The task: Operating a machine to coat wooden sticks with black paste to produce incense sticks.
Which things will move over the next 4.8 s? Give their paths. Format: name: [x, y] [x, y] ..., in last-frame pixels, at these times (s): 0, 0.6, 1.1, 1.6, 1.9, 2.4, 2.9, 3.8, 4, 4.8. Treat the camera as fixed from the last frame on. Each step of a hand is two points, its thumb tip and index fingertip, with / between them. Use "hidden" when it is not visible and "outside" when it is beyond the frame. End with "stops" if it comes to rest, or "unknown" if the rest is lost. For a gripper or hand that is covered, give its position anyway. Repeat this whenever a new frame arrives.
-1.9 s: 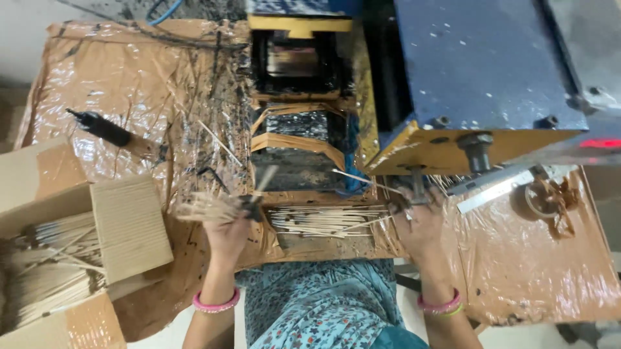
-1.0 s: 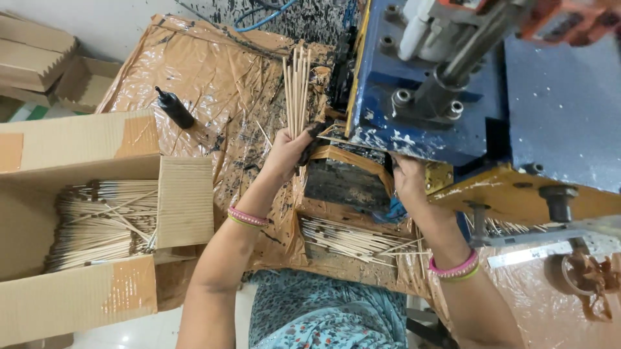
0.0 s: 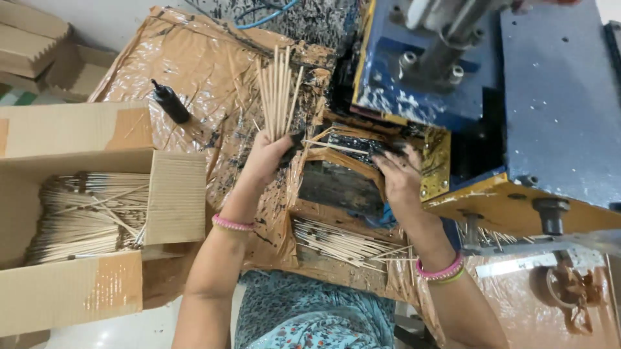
small bundle of wooden sticks: [278, 97] [283, 99] [309, 217] [294, 92] [300, 99] [240, 170] [296, 149] [255, 182] [243, 202] [302, 91]
single wooden stick: [338, 147] [350, 145] hidden hidden hidden hidden hidden hidden hidden hidden
single wooden stick: hidden hidden [348, 226] [340, 143] [335, 144] hidden hidden hidden hidden hidden
single wooden stick: hidden hidden hidden hidden hidden [281, 157] [347, 187] hidden hidden hidden
left hand: [297, 136]/[298, 142] [298, 137]/[301, 141] [319, 236]/[324, 232] [305, 130]/[304, 143] [311, 130]/[313, 138] [264, 187]/[268, 191] [297, 181]/[301, 186] [258, 207]/[262, 202] [252, 212]/[251, 207] [312, 126]/[310, 139]
right hand: [387, 166]/[376, 156] [400, 173]/[396, 161] [414, 264]/[420, 230] [388, 165]/[376, 150] [395, 181]/[391, 170] [501, 247]/[504, 241] [401, 204]/[400, 192] [469, 220]/[474, 217] [488, 246]/[507, 236] [394, 172]/[385, 153]

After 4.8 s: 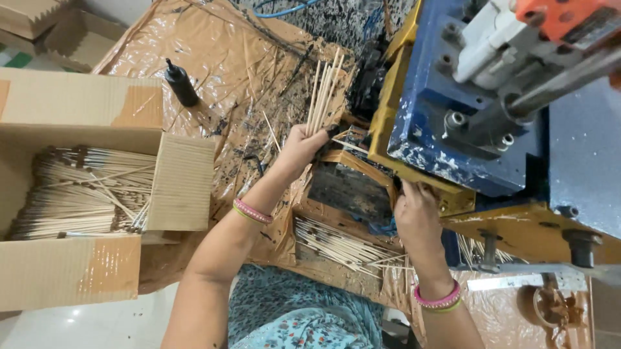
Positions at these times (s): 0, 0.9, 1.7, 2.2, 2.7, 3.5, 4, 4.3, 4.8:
small bundle of wooden sticks: [322, 99] [327, 230] [316, 98] [252, 160] [310, 138] [296, 154] [342, 240] [314, 122] [315, 99]
single wooden stick: hidden [368, 233] [353, 145] hidden hidden hidden hidden hidden hidden
single wooden stick: hidden hidden hidden [285, 146] [362, 185] [383, 159] hidden hidden hidden
single wooden stick: hidden hidden hidden hidden hidden hidden [373, 236] [360, 164] [355, 142]
left hand: [328, 135]/[324, 148] [319, 239]/[321, 237] [325, 130]/[324, 142] [267, 176]/[272, 183] [312, 164]/[312, 175] [302, 164]/[310, 158] [325, 240]/[320, 239] [315, 150]/[314, 161] [326, 129]/[327, 139]
right hand: [406, 193]/[400, 172] [424, 261]/[425, 249] [404, 186]/[402, 178] [503, 270]/[511, 261] [411, 215]/[417, 203] [433, 200]/[431, 192] [411, 259]/[417, 231] [403, 193]/[410, 182] [411, 181]/[407, 169]

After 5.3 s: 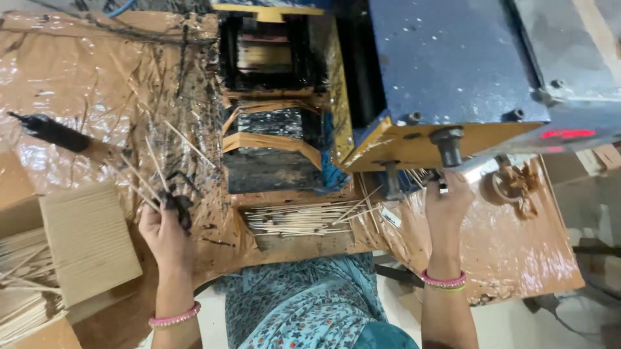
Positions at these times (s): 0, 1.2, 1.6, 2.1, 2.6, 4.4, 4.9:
small bundle of wooden sticks: [142, 184] [175, 101] [169, 175] [203, 109] [173, 85] hidden hidden
single wooden stick: [158, 170] [256, 117] hidden hidden hidden hidden hidden
single wooden stick: hidden hidden [196, 168] [254, 142] [252, 118] hidden hidden
left hand: [167, 198]/[171, 205] [199, 124]/[205, 126] [191, 197]/[198, 200] [206, 142]/[211, 154] [206, 113]/[212, 120] [86, 144]/[81, 155] outside
right hand: [432, 179]/[437, 169] [322, 131]/[313, 119] [432, 178]/[438, 166] [314, 152]/[305, 143] [311, 132]/[301, 117] [332, 146]/[323, 139] unknown

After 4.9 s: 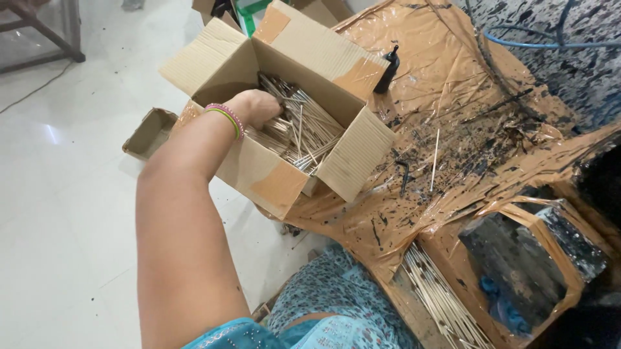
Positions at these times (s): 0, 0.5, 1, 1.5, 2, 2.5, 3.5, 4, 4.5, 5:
large bundle of wooden sticks: [272, 111] [273, 50] [385, 199] [466, 204] [540, 138] [481, 158] [385, 224] [381, 215] [380, 250] [412, 250]
single wooden stick: hidden hidden hidden [514, 289] [550, 218] [588, 296] hidden hidden hidden hidden
single wooden stick: hidden hidden hidden hidden hidden hidden outside [421, 310] [410, 316] [442, 316]
left hand: [256, 121]/[259, 117] [292, 45]/[296, 37] [383, 221]/[387, 210] [459, 246]/[476, 244] [521, 190]/[529, 187] [484, 198]/[497, 196] [395, 245]/[402, 239] [395, 235]/[397, 228] [387, 278]/[395, 264] [415, 289]/[421, 281]

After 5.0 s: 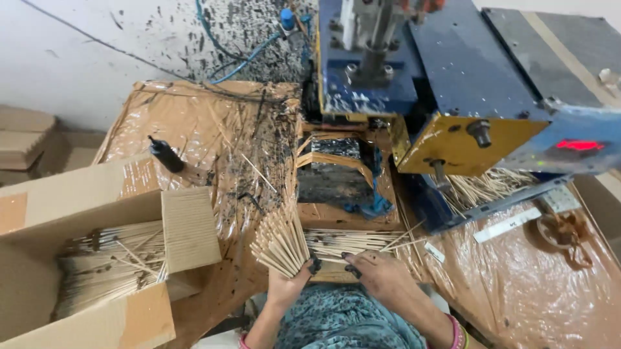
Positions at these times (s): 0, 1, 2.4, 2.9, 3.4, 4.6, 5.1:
large bundle of wooden sticks: [281, 244] [273, 124] [264, 251] [266, 120] [275, 121] [275, 115] [267, 132]
single wooden stick: [333, 260] [338, 156] hidden hidden hidden hidden hidden
single wooden stick: hidden hidden [313, 231] [324, 151] [313, 155] hidden hidden
left hand: [308, 264]/[305, 255] [295, 155]/[293, 147] [288, 251]/[288, 249] [287, 154]/[289, 142] [295, 158]/[298, 149] [292, 152]/[294, 146] [290, 159]/[291, 156]
right hand: [365, 277]/[350, 257] [382, 174]/[370, 160] [414, 219]/[417, 208] [362, 168]/[354, 160] [374, 173]/[369, 169] [376, 167]/[365, 153] [391, 173]/[391, 165]

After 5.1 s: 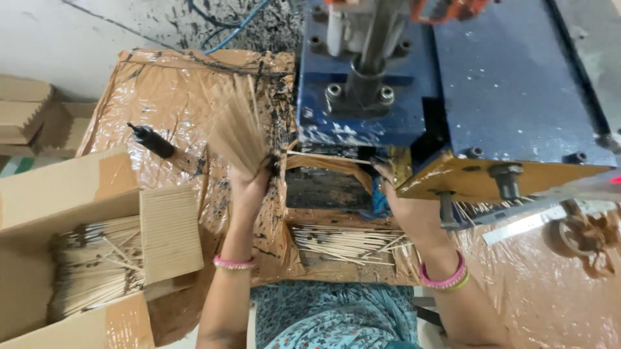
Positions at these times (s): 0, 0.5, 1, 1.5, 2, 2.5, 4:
large bundle of wooden sticks: [240, 131] [307, 218] [248, 105] [234, 126] [299, 213] [246, 105] [251, 103]
single wooden stick: hidden [349, 220] [319, 148] [324, 157] hidden hidden hidden
single wooden stick: hidden hidden hidden hidden [348, 211] [321, 146] hidden
left hand: [270, 162]/[272, 157] [288, 245]/[293, 233] [273, 151]/[276, 137] [269, 161]/[274, 151] [297, 238]/[305, 222] [273, 148]/[274, 137] [281, 139]/[283, 138]
right hand: [392, 179]/[391, 169] [400, 230]/[404, 220] [369, 162]/[358, 152] [378, 174]/[369, 164] [412, 230]/[416, 213] [367, 159]/[358, 148] [370, 158]/[369, 152]

